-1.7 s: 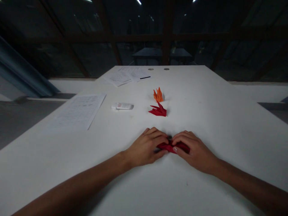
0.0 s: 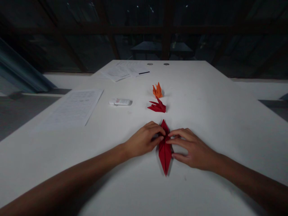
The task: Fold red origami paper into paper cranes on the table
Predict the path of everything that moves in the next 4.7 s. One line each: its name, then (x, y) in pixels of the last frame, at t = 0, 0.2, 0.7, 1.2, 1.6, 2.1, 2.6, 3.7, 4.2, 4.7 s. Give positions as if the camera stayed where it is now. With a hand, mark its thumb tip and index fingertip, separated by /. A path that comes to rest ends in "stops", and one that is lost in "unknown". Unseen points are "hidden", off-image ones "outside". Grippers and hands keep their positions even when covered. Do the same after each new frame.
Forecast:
red folded origami paper: (165, 146) (166, 147) (168, 146) (169, 146) (168, 142) (167, 137) (170, 139) (168, 139) (169, 138) (168, 137)
left hand: (163, 138)/(166, 137) (158, 137)/(167, 137) (161, 152)/(167, 144) (168, 147)/(169, 140) (169, 139)/(168, 121) (171, 141)/(165, 117) (172, 144)/(170, 124) (170, 139)/(165, 129) (172, 142)/(170, 136) (170, 138)/(162, 132)
right hand: (173, 153)/(166, 144) (173, 152)/(167, 146) (175, 143)/(170, 145) (174, 142)/(170, 139) (169, 139)/(171, 128) (169, 135)/(170, 127) (172, 137)/(171, 127) (169, 139)/(174, 140) (172, 134)/(173, 137) (171, 134)/(173, 135)

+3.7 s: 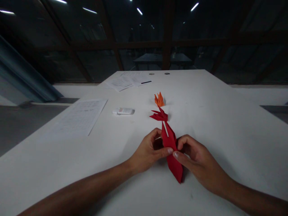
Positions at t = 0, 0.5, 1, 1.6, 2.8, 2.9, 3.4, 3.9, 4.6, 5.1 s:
left hand: (174, 151)/(169, 140) (176, 155)/(174, 147) (174, 150)/(166, 143) (173, 146)/(169, 147) (169, 146)/(174, 141) (169, 145)/(174, 142) (168, 144)/(174, 146) (174, 151)/(174, 147) (170, 146)/(174, 133) (172, 150)/(177, 138)
right hand: (174, 152)/(178, 152) (176, 146)/(177, 149) (175, 146)/(177, 147) (175, 148)/(173, 148) (180, 147)/(175, 145) (180, 146)/(175, 145) (181, 144)/(176, 146) (177, 149)/(176, 147) (178, 147)/(179, 149) (179, 148)/(176, 142)

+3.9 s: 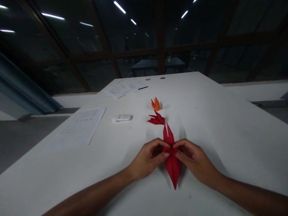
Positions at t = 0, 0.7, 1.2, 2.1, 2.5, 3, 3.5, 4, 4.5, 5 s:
red folded origami paper: (171, 155) (172, 156) (171, 149) (165, 147) (168, 159) (170, 149) (170, 143) (171, 145) (175, 169) (174, 153)
left hand: (170, 154)/(170, 150) (166, 149)/(170, 136) (169, 152)/(173, 141) (161, 145)/(158, 132) (167, 154)/(164, 132) (172, 156)/(169, 154) (172, 155)/(168, 152) (169, 156)/(167, 148) (164, 164)/(169, 164) (169, 165)/(167, 163)
right hand: (174, 151)/(172, 149) (174, 149)/(176, 152) (175, 151)/(173, 144) (173, 154)/(173, 155) (172, 156)/(169, 159) (173, 150)/(175, 149) (173, 149)/(177, 146) (175, 153)/(177, 148) (180, 161)/(180, 168) (174, 161)/(174, 158)

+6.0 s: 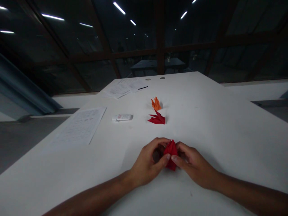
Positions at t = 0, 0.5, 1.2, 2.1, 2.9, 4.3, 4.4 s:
red folded origami paper: (171, 155) (171, 159) (168, 153) (171, 148) (170, 144) stops
left hand: (170, 156)/(171, 143) (172, 155)/(172, 143) (168, 145)/(165, 143) (167, 142)/(166, 137) (171, 149)/(163, 140) (171, 152)/(166, 147) (171, 153)/(165, 144)
right hand: (172, 156)/(170, 158) (174, 149)/(178, 160) (172, 156)/(174, 150) (175, 147)/(176, 140) (173, 149)/(175, 147) stops

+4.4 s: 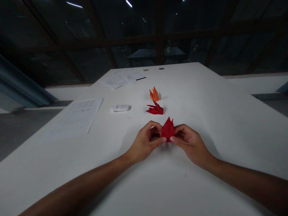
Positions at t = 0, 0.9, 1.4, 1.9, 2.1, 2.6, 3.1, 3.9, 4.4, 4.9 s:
red folded origami paper: (168, 131) (167, 131) (169, 133) (168, 134) (169, 135) (169, 140) (167, 137) stops
left hand: (168, 139)/(162, 131) (166, 137)/(166, 126) (165, 137)/(166, 125) (166, 138)/(166, 126) (167, 139)/(166, 128) (166, 139)/(166, 131) (164, 140)/(165, 130) (164, 138)/(162, 136) (165, 136)/(164, 135) (160, 129)/(158, 130)
right hand: (171, 137)/(173, 134) (173, 136)/(174, 131) (175, 133)/(176, 121) (176, 131)/(178, 127) (178, 130)/(177, 127) (177, 132)/(177, 132) (181, 130)/(178, 122) (175, 132)/(174, 137) (173, 137)/(174, 140) (178, 134)/(179, 138)

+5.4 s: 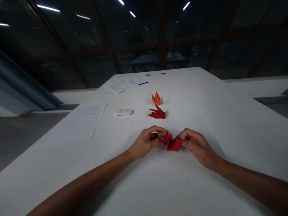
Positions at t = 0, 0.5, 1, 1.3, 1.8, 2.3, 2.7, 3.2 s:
red folded origami paper: (171, 143) (164, 130) (171, 136) (171, 139) (169, 144) (168, 149) (168, 139) (169, 138)
left hand: (167, 141)/(167, 135) (154, 127)/(152, 129) (171, 146)/(168, 135) (170, 144)/(166, 131) (168, 145)/(168, 133) (170, 152)/(171, 140) (170, 143)/(167, 131) (171, 145)/(169, 134)
right hand: (181, 141)/(182, 144) (182, 132)/(184, 137) (172, 145)/(171, 137) (174, 139)/(174, 139) (178, 140)/(176, 133) (178, 137)/(177, 138) (178, 132)/(181, 136) (174, 141)/(174, 139)

